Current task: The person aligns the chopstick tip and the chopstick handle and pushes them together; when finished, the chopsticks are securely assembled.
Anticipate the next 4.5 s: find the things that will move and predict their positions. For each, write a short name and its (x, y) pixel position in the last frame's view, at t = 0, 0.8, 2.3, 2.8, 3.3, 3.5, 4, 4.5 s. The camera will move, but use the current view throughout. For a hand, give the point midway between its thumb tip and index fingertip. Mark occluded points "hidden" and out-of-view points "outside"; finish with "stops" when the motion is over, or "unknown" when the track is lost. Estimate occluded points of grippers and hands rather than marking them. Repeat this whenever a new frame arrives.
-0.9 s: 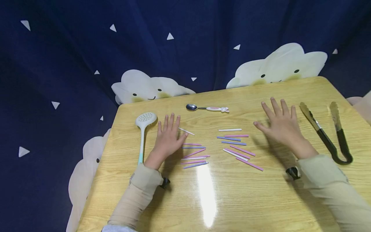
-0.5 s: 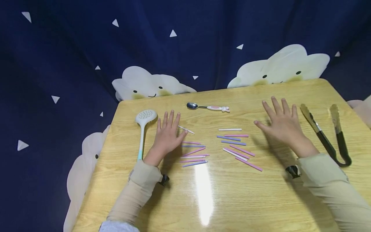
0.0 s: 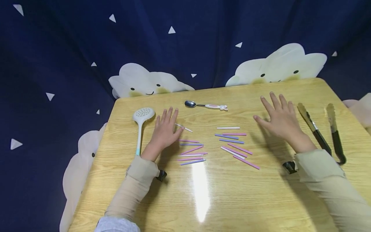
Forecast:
white chopstick tip: (184, 128) (189, 130) (188, 122) (193, 119) (198, 121) (201, 122) (205, 126) (206, 127)
white chopstick handle: (228, 128) (226, 128) (232, 118) (234, 119) (235, 121) (234, 122) (233, 125) (231, 126)
left hand: (182, 119) (188, 130) (187, 122) (191, 120) (196, 122) (199, 123) (203, 126) (205, 128)
right hand: (259, 107) (231, 126) (235, 119) (236, 119) (237, 122) (237, 123) (236, 125) (234, 127)

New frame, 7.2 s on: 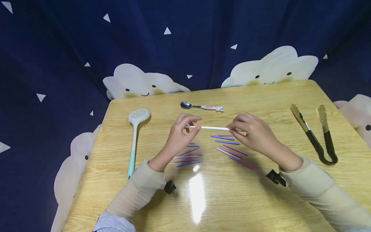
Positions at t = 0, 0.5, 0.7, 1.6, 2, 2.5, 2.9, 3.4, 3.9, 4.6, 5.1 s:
white chopstick tip: (200, 127) (239, 113) (249, 120) (255, 122) (255, 122) (255, 122) (255, 122) (255, 122) hidden hidden hidden
white chopstick handle: (222, 128) (251, 127) (259, 135) (267, 152) stops
pink chopstick tip: (188, 143) (188, 143) (188, 143) (188, 143) (187, 143) (187, 143) (187, 142) (185, 134) (188, 127) (190, 124) (192, 126)
pink chopstick handle: (227, 135) (227, 135) (227, 135) (227, 135) (227, 135) (226, 135) (226, 135) (229, 129) (232, 123) (232, 124) (234, 126)
left hand: (201, 124) (190, 125) (188, 127) (186, 137) (186, 141) (187, 142) (187, 141) (186, 134) (188, 127) (189, 121) (190, 120)
right hand: (231, 130) (256, 134) (263, 140) (255, 130) (236, 135) (233, 135) (233, 134) (233, 129) (234, 122) (236, 119) (239, 119)

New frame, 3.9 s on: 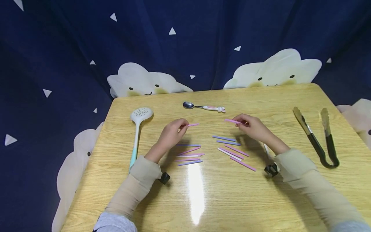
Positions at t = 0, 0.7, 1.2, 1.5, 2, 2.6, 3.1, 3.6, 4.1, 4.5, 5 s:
pink chopstick tip: (191, 125) (195, 120) (197, 119) (199, 119) (202, 121) (206, 124) stops
left hand: (190, 126) (192, 121) (193, 119) (194, 119) (197, 122) (202, 125) (203, 125) stops

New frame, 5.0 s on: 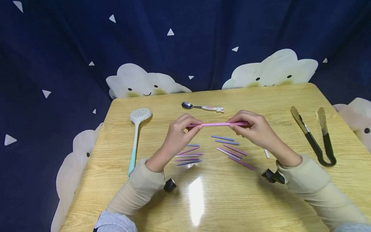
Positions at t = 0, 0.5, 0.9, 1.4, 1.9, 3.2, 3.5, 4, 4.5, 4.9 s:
pink chopstick tip: (204, 124) (206, 124) (207, 123) (207, 122) (232, 105) (255, 124) (251, 123) stops
pink chopstick handle: (228, 124) (235, 118) (242, 117) (236, 121) (252, 115) (261, 138) (253, 139) stops
left hand: (203, 125) (204, 126) (204, 125) (204, 123) (190, 116) (188, 134) (189, 141) (189, 146) stops
right hand: (230, 125) (229, 125) (230, 125) (232, 125) (253, 126) (261, 138) (247, 135) (225, 136) (222, 137) (222, 137)

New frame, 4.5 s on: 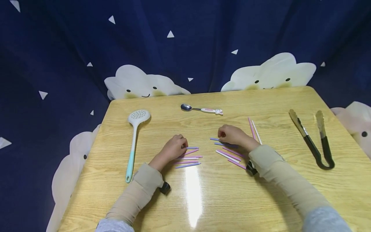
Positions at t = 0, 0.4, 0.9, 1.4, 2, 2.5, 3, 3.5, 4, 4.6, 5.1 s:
blue chopstick tip: (190, 148) (190, 148) (189, 142) (190, 130) (193, 124) (196, 124) (198, 125) (202, 129) (203, 130) (202, 131) (203, 133)
blue chopstick handle: (218, 140) (217, 139) (220, 135) (225, 130) (231, 125) (234, 124) (234, 125) (233, 126) (232, 127) (230, 129) (230, 130)
left hand: (188, 149) (188, 148) (187, 143) (187, 131) (189, 125) (193, 125) (195, 126) (199, 130) (203, 131) stops
right hand: (221, 139) (222, 139) (223, 137) (228, 131) (233, 126) (237, 125) (238, 125) (236, 126) (235, 127) (233, 129) (233, 132)

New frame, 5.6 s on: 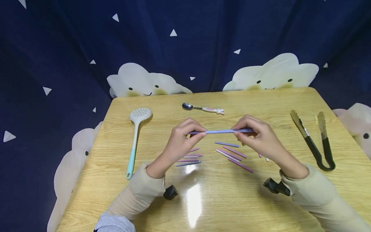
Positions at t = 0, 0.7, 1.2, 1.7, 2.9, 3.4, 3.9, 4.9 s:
blue chopstick tip: (206, 132) (205, 130) (206, 129) (220, 113) (262, 126) (259, 129) stops
blue chopstick handle: (231, 131) (231, 130) (230, 130) (244, 121) (270, 142) (269, 149) stops
left hand: (208, 133) (207, 131) (207, 129) (198, 118) (187, 129) (189, 140) (192, 152) (193, 152)
right hand: (235, 132) (233, 131) (233, 130) (249, 125) (269, 140) (265, 138) (236, 147) (234, 152)

